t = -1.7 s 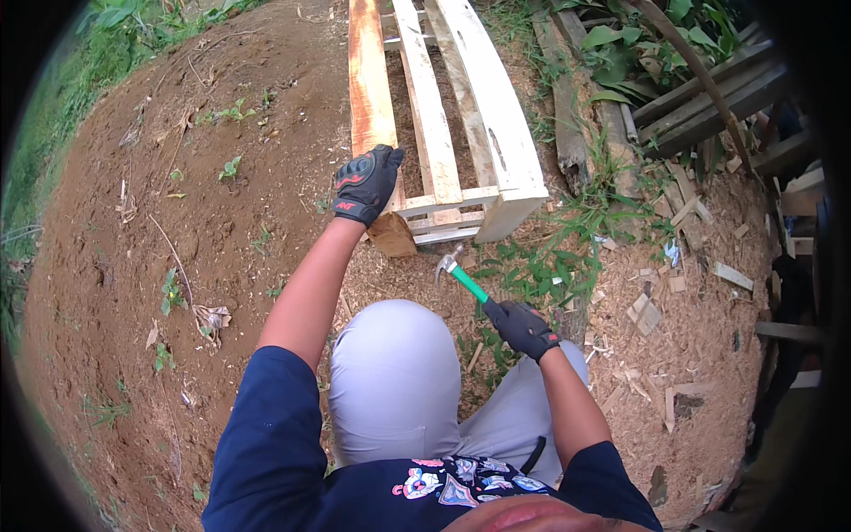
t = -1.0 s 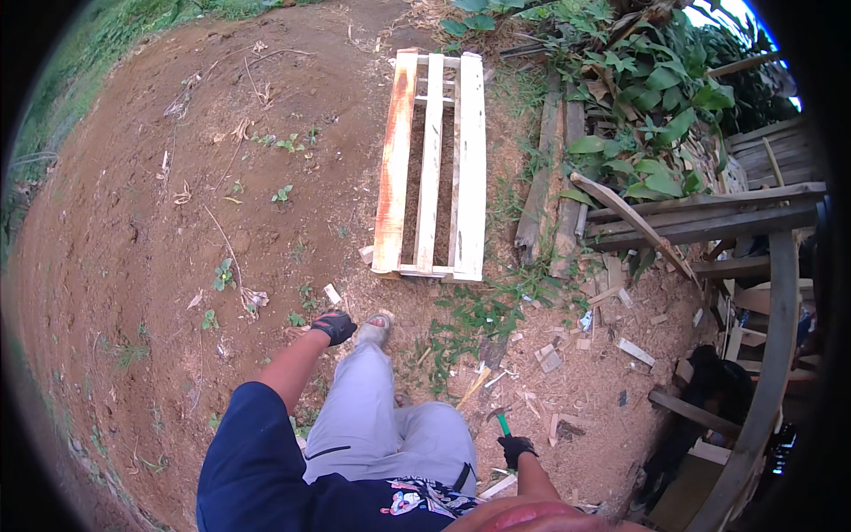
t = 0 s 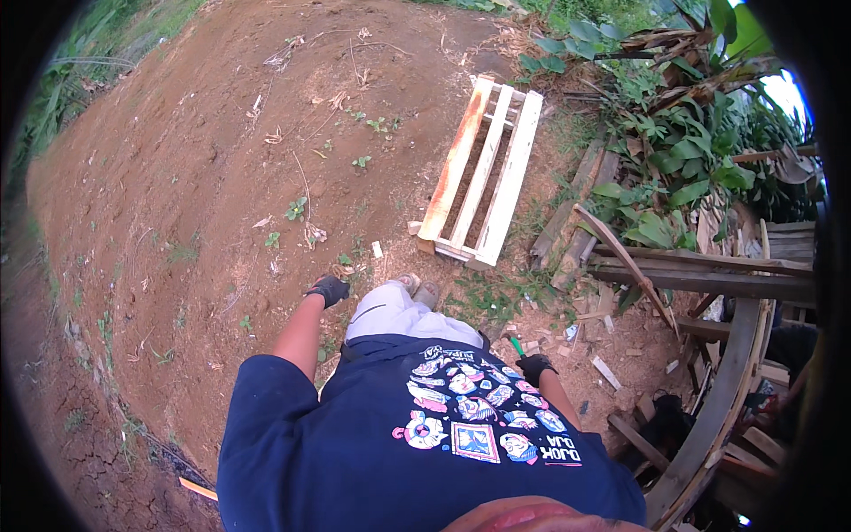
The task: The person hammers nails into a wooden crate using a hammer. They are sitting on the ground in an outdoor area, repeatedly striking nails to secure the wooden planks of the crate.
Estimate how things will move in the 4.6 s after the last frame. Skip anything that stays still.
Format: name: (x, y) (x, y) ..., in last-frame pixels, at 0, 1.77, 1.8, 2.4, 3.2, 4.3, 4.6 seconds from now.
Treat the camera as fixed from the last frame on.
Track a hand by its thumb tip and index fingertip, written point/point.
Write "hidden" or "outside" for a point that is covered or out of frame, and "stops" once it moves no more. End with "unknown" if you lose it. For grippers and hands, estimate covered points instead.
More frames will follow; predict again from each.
green-handled claw hammer: (517, 346) (514, 155) (521, 147) (521, 152) (474, 81) (477, 39) (470, 53)
left hand: (345, 292)/(343, 294) (341, 98)/(334, 109) (344, 93)/(337, 103) (380, 28)/(376, 31) (497, 30)/(496, 33) (533, 57)/(533, 59) (513, 55)/(511, 58)
right hand: (515, 363)/(520, 368) (511, 174)/(518, 180) (513, 165)/(520, 171) (502, 162)/(503, 165) (445, 93)/(438, 89) (465, 41)/(458, 37) (462, 51)/(455, 49)

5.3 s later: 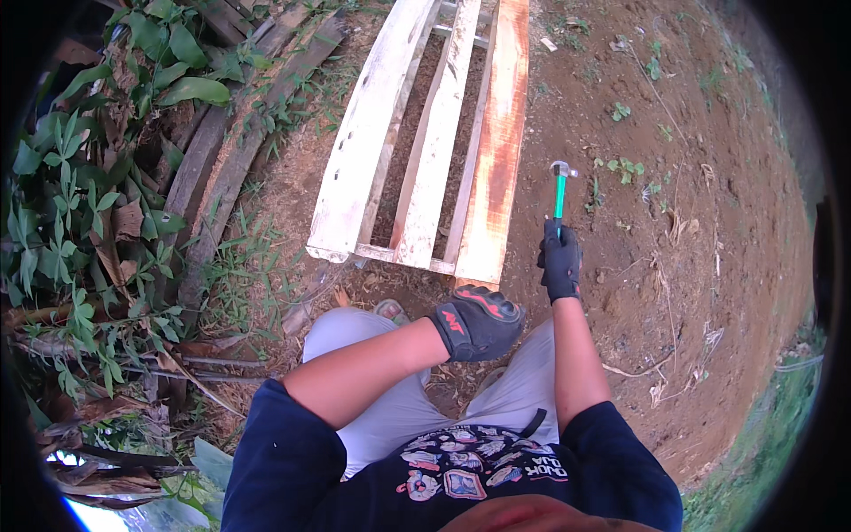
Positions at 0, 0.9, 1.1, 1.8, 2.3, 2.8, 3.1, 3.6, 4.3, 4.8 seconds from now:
green-handled claw hammer: (560, 199) (497, 178) stops
small bunch of nails: hidden hidden hidden (545, 253) (544, 250) (544, 257) (524, 228) (537, 248) (553, 275) (546, 246)
single steel nail: hidden hidden hidden hidden (559, 227) (569, 223) (575, 221) (573, 248) hidden hidden
left hand: (508, 329)/(500, 324) (460, 154)/(534, 192) (470, 151)/(551, 189) (501, 166)/(579, 205) (496, 174)/(570, 204) (527, 189)/(575, 237) (512, 182)/(537, 217) (571, 250)/(567, 240) (541, 215)/(587, 240) (510, 203)/(560, 220)
right hand: (547, 221)/(546, 235) (494, 231)/(504, 215) (561, 221)/(564, 209) (573, 216)/(571, 211) (575, 215)/(569, 214) (557, 234)/(565, 233) (587, 208)/(583, 212) (585, 245)/(577, 245) (570, 260)/(565, 256) (568, 287)/(577, 273)

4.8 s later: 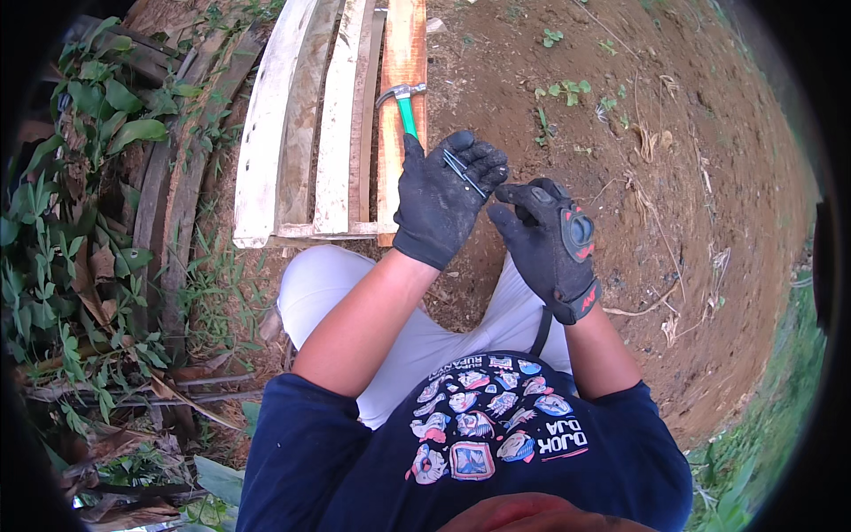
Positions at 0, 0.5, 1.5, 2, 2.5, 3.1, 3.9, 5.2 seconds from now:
green-handled claw hammer: (407, 118) (407, 118) (407, 118) (411, 129) (417, 119) (392, 224) (378, 231) (382, 199)
single steel nail: hidden hidden hidden hidden (274, 226) (299, 219) (329, 211) (327, 218)
left hand: (403, 135)/(468, 137) (398, 136)/(449, 143) (416, 183)/(418, 185) (292, 227)/(291, 218) (276, 242)/(277, 227) (335, 223)/(342, 212) (331, 221)/(334, 214) (332, 230)/(332, 221)
right hand: (499, 210)/(507, 192) (480, 196)/(486, 189) (433, 191)/(421, 199) (409, 177)/(437, 160) (429, 158)/(438, 144) (428, 254)/(425, 269) (405, 263)/(413, 286) (437, 255)/(425, 234)

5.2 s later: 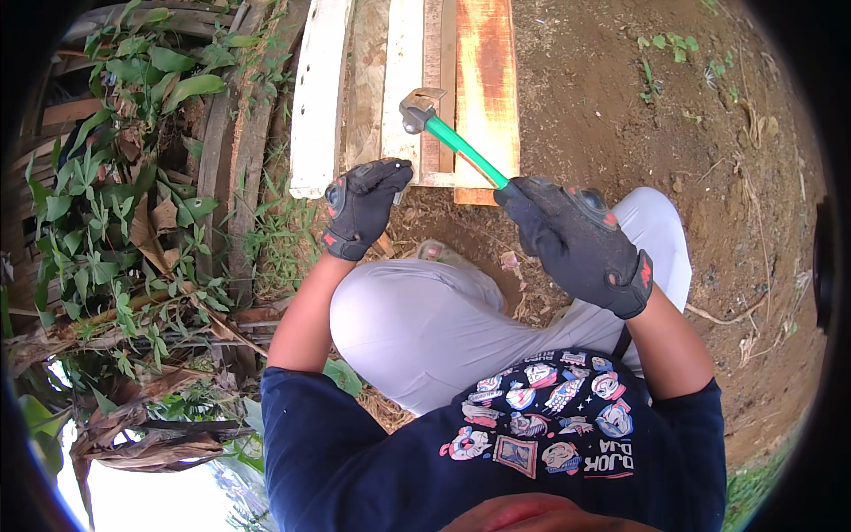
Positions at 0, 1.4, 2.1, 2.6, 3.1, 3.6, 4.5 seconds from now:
green-handled claw hammer: (461, 149) (427, 176) (435, 154) (432, 176) (435, 150) (473, 106) (443, 123)
left hand: (405, 179)/(405, 169) (411, 179)/(417, 170) (385, 181)/(388, 171) (386, 177)/(370, 173) (387, 175)/(370, 172) (387, 176)/(371, 173) (379, 179)/(364, 173)
right hand: (526, 224)/(514, 196) (510, 239)/(489, 211) (519, 238)/(497, 207) (501, 221)/(494, 206) (507, 206)/(496, 184) (516, 193)/(510, 176) (493, 203)/(512, 184)

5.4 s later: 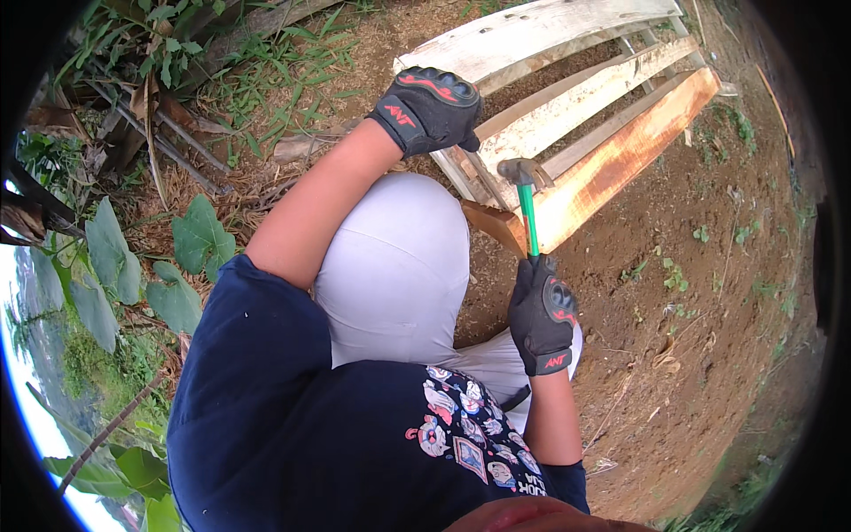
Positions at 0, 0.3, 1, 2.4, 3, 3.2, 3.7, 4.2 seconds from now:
green-handled claw hammer: (528, 215) (606, 234) (708, 230) (654, 223) (618, 207) (603, 214) (595, 209) (594, 209)
left hand: (470, 142)/(459, 119) (466, 142)/(453, 121) (571, 101)/(614, 196) (612, 258)/(628, 239) (483, 131)/(482, 125) (488, 139)/(485, 134) (476, 138)/(478, 133) (465, 135)/(466, 131)
right hand: (531, 262)/(538, 265) (551, 272)/(554, 275) (626, 255)/(642, 255) (634, 253)/(630, 230) (560, 233)/(569, 229) (551, 239)/(561, 238) (549, 232)/(556, 234) (549, 232)/(555, 235)

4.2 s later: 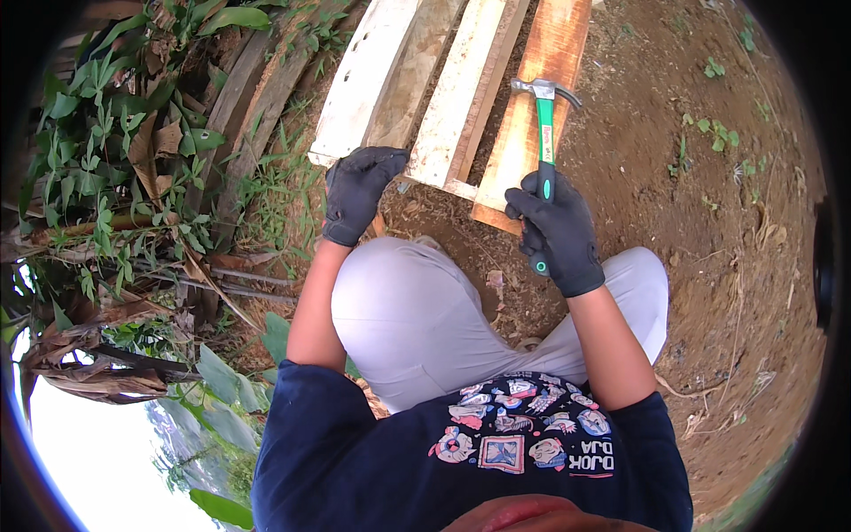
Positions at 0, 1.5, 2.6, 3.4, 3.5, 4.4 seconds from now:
green-handled claw hammer: (547, 140) (454, 152) (488, 118) (451, 163) (457, 147) (515, 60)
left hand: (397, 164)/(400, 158) (423, 166)/(427, 156) (427, 162)/(430, 160) (356, 145)/(364, 126) (330, 109)/(334, 94) (335, 89)/(335, 87)
right hand: (514, 195)/(527, 192) (503, 219)/(493, 181) (506, 215)/(501, 183) (506, 213)/(502, 184) (506, 211)/(500, 181) (496, 184)/(499, 155)

